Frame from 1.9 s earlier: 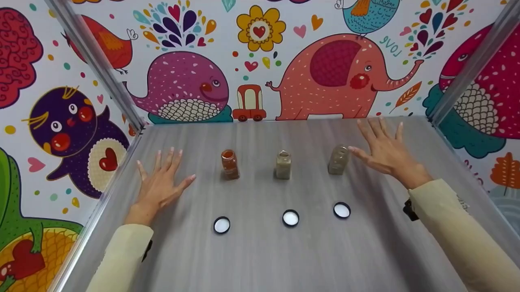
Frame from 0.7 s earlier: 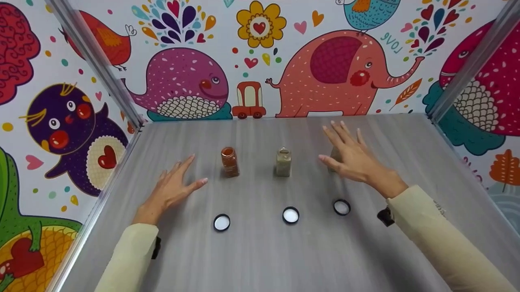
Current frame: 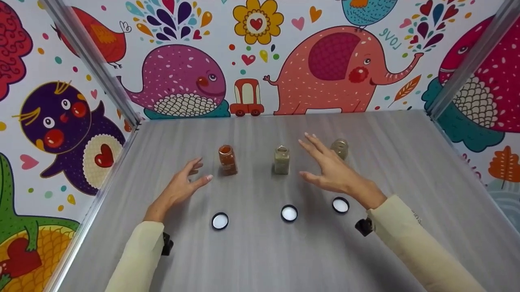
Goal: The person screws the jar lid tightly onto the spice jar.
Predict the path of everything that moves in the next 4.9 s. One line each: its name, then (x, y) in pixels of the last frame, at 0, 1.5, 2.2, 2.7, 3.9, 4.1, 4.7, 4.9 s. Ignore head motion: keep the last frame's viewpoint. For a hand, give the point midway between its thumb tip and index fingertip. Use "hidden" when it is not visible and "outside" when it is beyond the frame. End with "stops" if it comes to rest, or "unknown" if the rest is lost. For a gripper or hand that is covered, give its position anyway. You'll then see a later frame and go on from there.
left hand: (206, 171) (220, 167) (225, 162) stops
right hand: (298, 161) (251, 192) (234, 207) (223, 215) (217, 227) (218, 228) stops

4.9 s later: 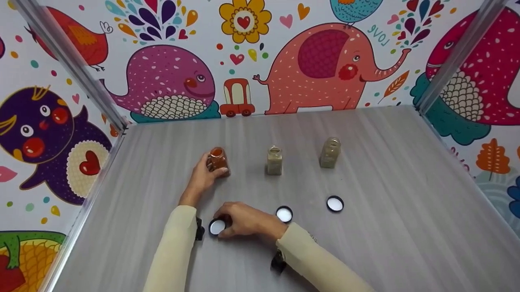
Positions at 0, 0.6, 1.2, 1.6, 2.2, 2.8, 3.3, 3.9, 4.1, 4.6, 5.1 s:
black jar lid with white liner: (217, 227) (219, 217) (221, 209) (221, 202) (221, 188) (219, 182) (213, 173) (213, 164) (214, 161) (215, 155) (216, 152)
right hand: (216, 232) (218, 223) (219, 213) (219, 205) (219, 191) (216, 186) (210, 177) (210, 168) (210, 165) (214, 158) (214, 156)

